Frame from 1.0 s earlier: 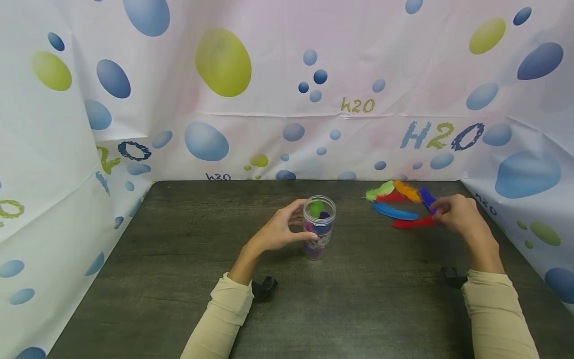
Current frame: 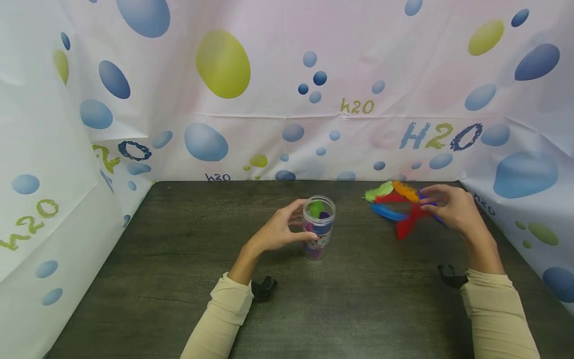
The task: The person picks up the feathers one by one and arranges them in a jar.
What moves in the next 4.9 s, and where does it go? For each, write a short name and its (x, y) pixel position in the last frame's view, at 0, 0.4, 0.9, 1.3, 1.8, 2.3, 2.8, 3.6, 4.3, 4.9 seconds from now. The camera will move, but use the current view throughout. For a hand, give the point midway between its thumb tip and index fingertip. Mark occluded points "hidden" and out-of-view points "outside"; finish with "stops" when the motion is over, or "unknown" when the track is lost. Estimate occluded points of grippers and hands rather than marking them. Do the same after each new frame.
red feather: (409, 222) (401, 215) (395, 205) (387, 199) (378, 197) (376, 197) (357, 186) (335, 182) (325, 180) (327, 204)
right hand: (422, 201) (416, 202) (411, 192) (406, 185) (401, 179) (393, 169) (375, 162) (350, 152) (342, 150) (339, 171)

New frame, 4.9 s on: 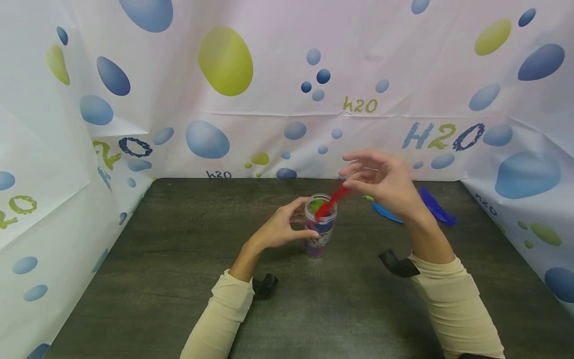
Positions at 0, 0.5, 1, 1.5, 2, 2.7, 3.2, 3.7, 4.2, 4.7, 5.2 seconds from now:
red feather: (330, 203) (325, 212) (324, 218) (322, 224) stops
right hand: (343, 170) (331, 183) (327, 188) (326, 192) (334, 189) (355, 188) (371, 187) (381, 194) (393, 204) (406, 211) (409, 212)

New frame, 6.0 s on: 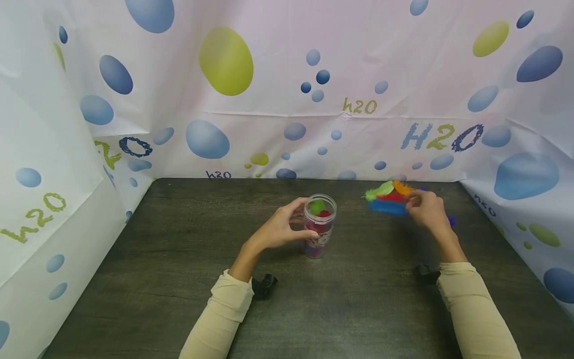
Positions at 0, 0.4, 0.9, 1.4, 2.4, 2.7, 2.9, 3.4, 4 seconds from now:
light blue feather: (389, 207) (391, 201) (387, 197) (386, 197) (366, 190) (364, 186) (362, 180) (354, 178) (338, 189)
right hand: (408, 202) (413, 186) (407, 179) (404, 172) (390, 169) (386, 162) (387, 155) (381, 153) (361, 162)

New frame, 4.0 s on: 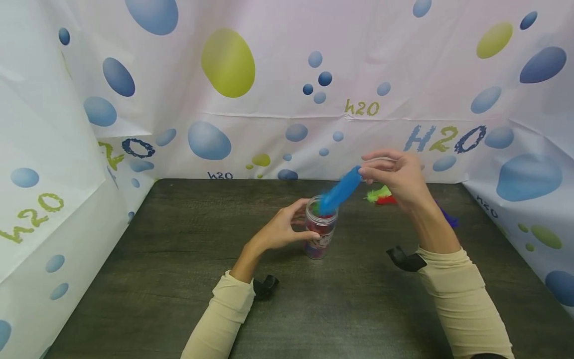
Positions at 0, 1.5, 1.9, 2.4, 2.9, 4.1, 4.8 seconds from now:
light blue feather: (340, 191) (321, 218) (316, 228) stops
right hand: (363, 164) (324, 197) (330, 188) (354, 187) (371, 188) (388, 190) (397, 194)

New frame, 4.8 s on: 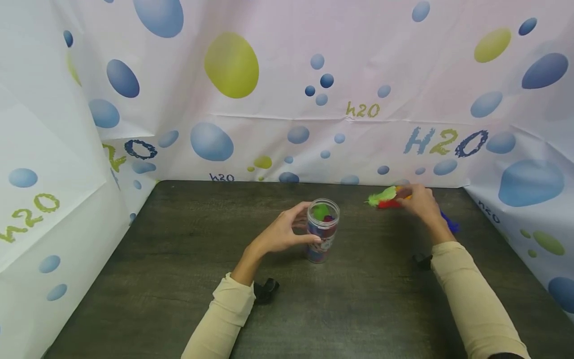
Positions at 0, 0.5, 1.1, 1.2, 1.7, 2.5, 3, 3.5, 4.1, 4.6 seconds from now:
orange feather: (406, 194) (406, 194) (406, 194) (406, 194) (404, 191) (405, 185) (401, 184) (392, 187) (395, 180) (389, 172)
right hand: (398, 196) (408, 197) (415, 198) (415, 199) (417, 201) (415, 193) (413, 182) (402, 184) (402, 172) (400, 165)

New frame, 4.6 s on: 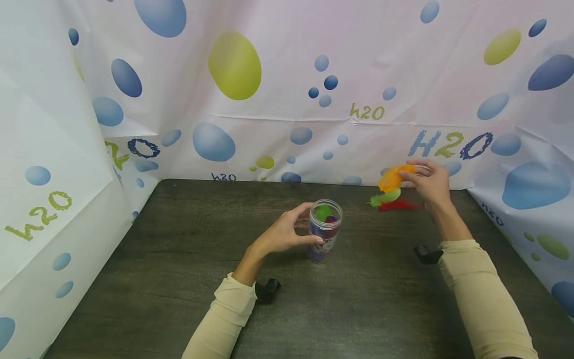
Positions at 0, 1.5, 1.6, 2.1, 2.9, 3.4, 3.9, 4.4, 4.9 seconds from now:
orange feather: (394, 178) (376, 182) (374, 182) (366, 185) (353, 189) (343, 193) (335, 196) (329, 204) (325, 215)
right hand: (403, 167) (382, 168) (380, 168) (372, 169) (358, 173) (348, 178) (339, 182) (334, 192) (329, 202)

